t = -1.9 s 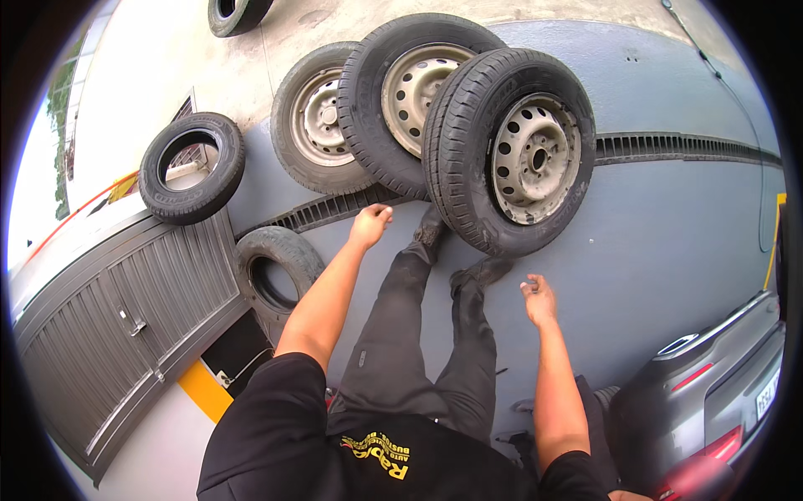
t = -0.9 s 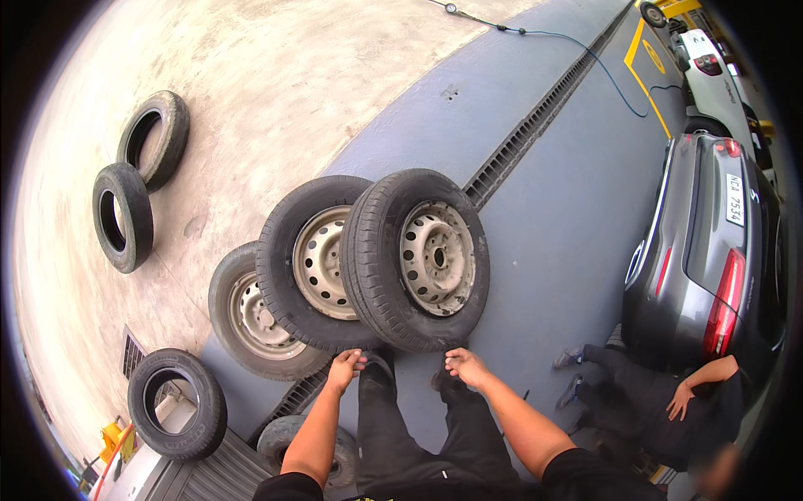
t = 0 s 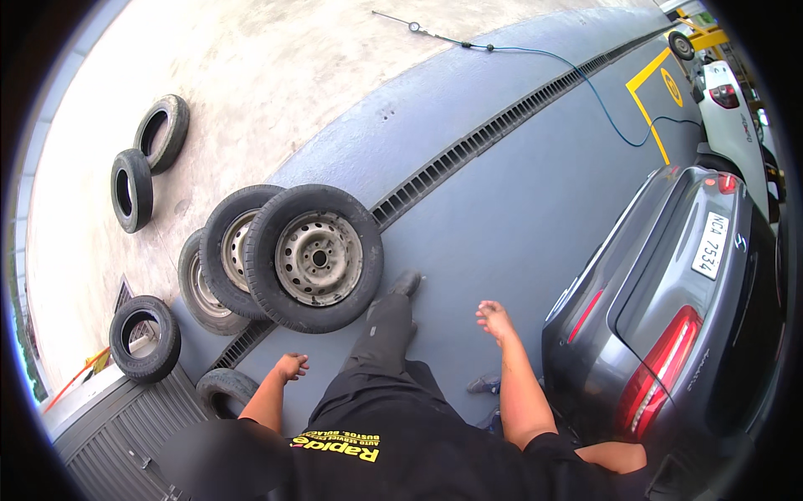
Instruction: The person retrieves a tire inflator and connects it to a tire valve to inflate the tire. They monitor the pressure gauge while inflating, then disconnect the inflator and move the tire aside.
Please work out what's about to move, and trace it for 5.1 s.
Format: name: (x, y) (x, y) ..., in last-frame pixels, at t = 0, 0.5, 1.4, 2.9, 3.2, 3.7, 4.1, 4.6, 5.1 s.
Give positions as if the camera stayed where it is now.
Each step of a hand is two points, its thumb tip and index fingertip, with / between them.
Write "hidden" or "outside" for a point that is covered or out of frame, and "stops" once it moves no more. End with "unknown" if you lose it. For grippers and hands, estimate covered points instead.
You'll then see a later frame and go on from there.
tire inflator with pressure gauge and hose: (414, 26) (414, 26) (414, 26) (491, 71) (480, 114) (414, 129) (435, 143) (445, 189) (459, 178)
left hand: (306, 357)/(306, 359) (325, 153)/(327, 157) (339, 43)/(339, 49) (445, 148)/(449, 141) (414, 238)/(422, 219) (355, 263)/(371, 238) (333, 226)/(355, 214) (343, 285)/(363, 268) (365, 285)/(383, 270)
right hand: (480, 307)/(481, 304) (538, 220)/(538, 225) (450, 26)/(457, 32) (503, 39)/(493, 46) (504, 85)/(483, 87) (449, 120)/(432, 123) (465, 135)/(452, 135) (482, 187)/(469, 180) (480, 159)/(476, 156)

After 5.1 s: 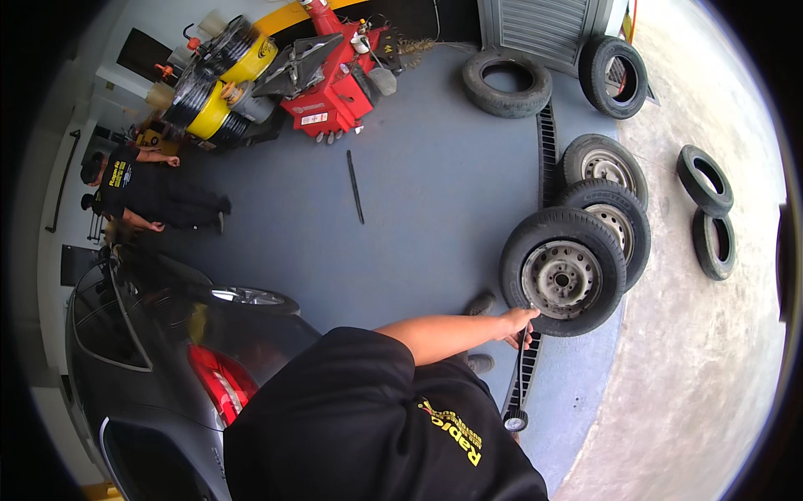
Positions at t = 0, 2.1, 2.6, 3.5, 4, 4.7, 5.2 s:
tire inflator with pressure gauge and hose: (516, 421) (554, 371) (563, 368) hidden hidden hidden hidden
left hand: (536, 311)/(531, 330) (389, 323)/(382, 325) (361, 334)/(357, 337) (335, 224)/(337, 234) (356, 117)/(357, 123) (337, 94)/(339, 95) (339, 95)/(340, 96)
right hand: (501, 437)/(504, 436) (529, 379)/(538, 389) (514, 412)/(516, 412) (561, 224)/(562, 230) (461, 95)/(466, 99) (353, 85)/(353, 84) (354, 87)/(355, 88)

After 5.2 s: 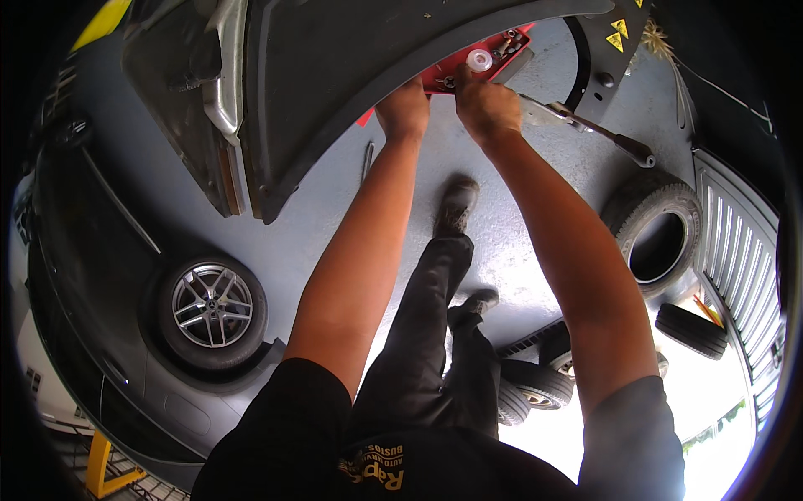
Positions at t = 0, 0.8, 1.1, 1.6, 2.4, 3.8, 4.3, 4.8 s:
small metal valve core tool: (447, 83) (487, 129) (499, 150) (488, 168) (488, 176) (575, 316) (571, 450) outside
tiny metal valve core: hidden hidden hidden hidden hidden (544, 236) (561, 442) outside
left hand: (409, 70)/(411, 69) (435, 95)/(430, 87) (436, 93)/(431, 83) (436, 93)/(439, 81) (437, 84)/(426, 79) (538, 239)/(546, 224) (558, 440)/(565, 439) outside
right hand: (465, 85)/(467, 81) (498, 130)/(494, 120) (511, 154)/(501, 144) (502, 168)/(492, 161) (499, 179)/(489, 171) (583, 303)/(564, 302) (567, 449)/(566, 437) outside/(530, 499)

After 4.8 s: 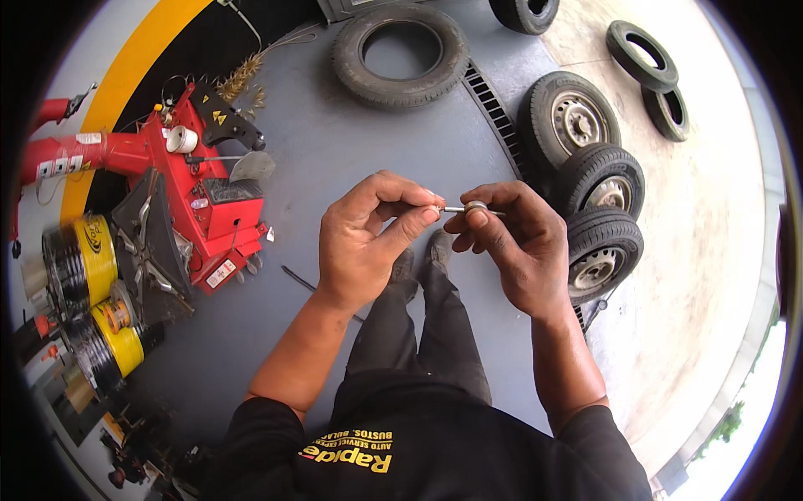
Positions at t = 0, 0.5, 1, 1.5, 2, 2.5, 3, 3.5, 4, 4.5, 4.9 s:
small metal valve core tool: (473, 208) (517, 326) (575, 415) (599, 397) (624, 386) (597, 417) (621, 386) (637, 349) (588, 301) (575, 286) (576, 285)
tiny metal valve core: (439, 209) (510, 321) (572, 410) (597, 398) hidden hidden hidden hidden hidden hidden hidden
left hand: (430, 212)/(427, 199) (506, 322)/(508, 316) (570, 410)/(573, 405) (594, 401)/(597, 399) (619, 406)/(616, 403) (590, 439)/(584, 434) (560, 426)/(555, 418) (606, 362)/(598, 356) (588, 232)/(594, 207) (594, 228)/(602, 211) (596, 229)/(602, 211)
right hand: (469, 217)/(465, 207) (516, 335)/(517, 321) (574, 418)/(575, 411) (599, 402)/(596, 394) (621, 390)/(618, 387) (596, 420)/(597, 415) (617, 390)/(617, 388) (635, 349)/(633, 349) (585, 300)/(585, 300) (575, 289)/(578, 290) (577, 287)/(578, 289)

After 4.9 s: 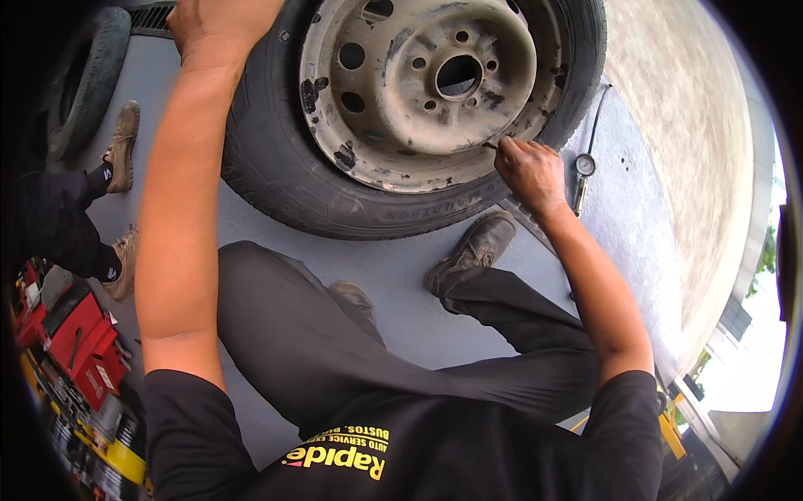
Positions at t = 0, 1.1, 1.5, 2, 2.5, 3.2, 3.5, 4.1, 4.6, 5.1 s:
right hand: (504, 152)/(510, 154) (508, 146)/(512, 135) (498, 144)/(517, 141) (515, 146)/(517, 138) (504, 144)/(520, 149) (501, 138)/(522, 153) (502, 137)/(520, 149) (495, 142)/(518, 138) (498, 140)/(506, 141) (502, 140)/(519, 147)

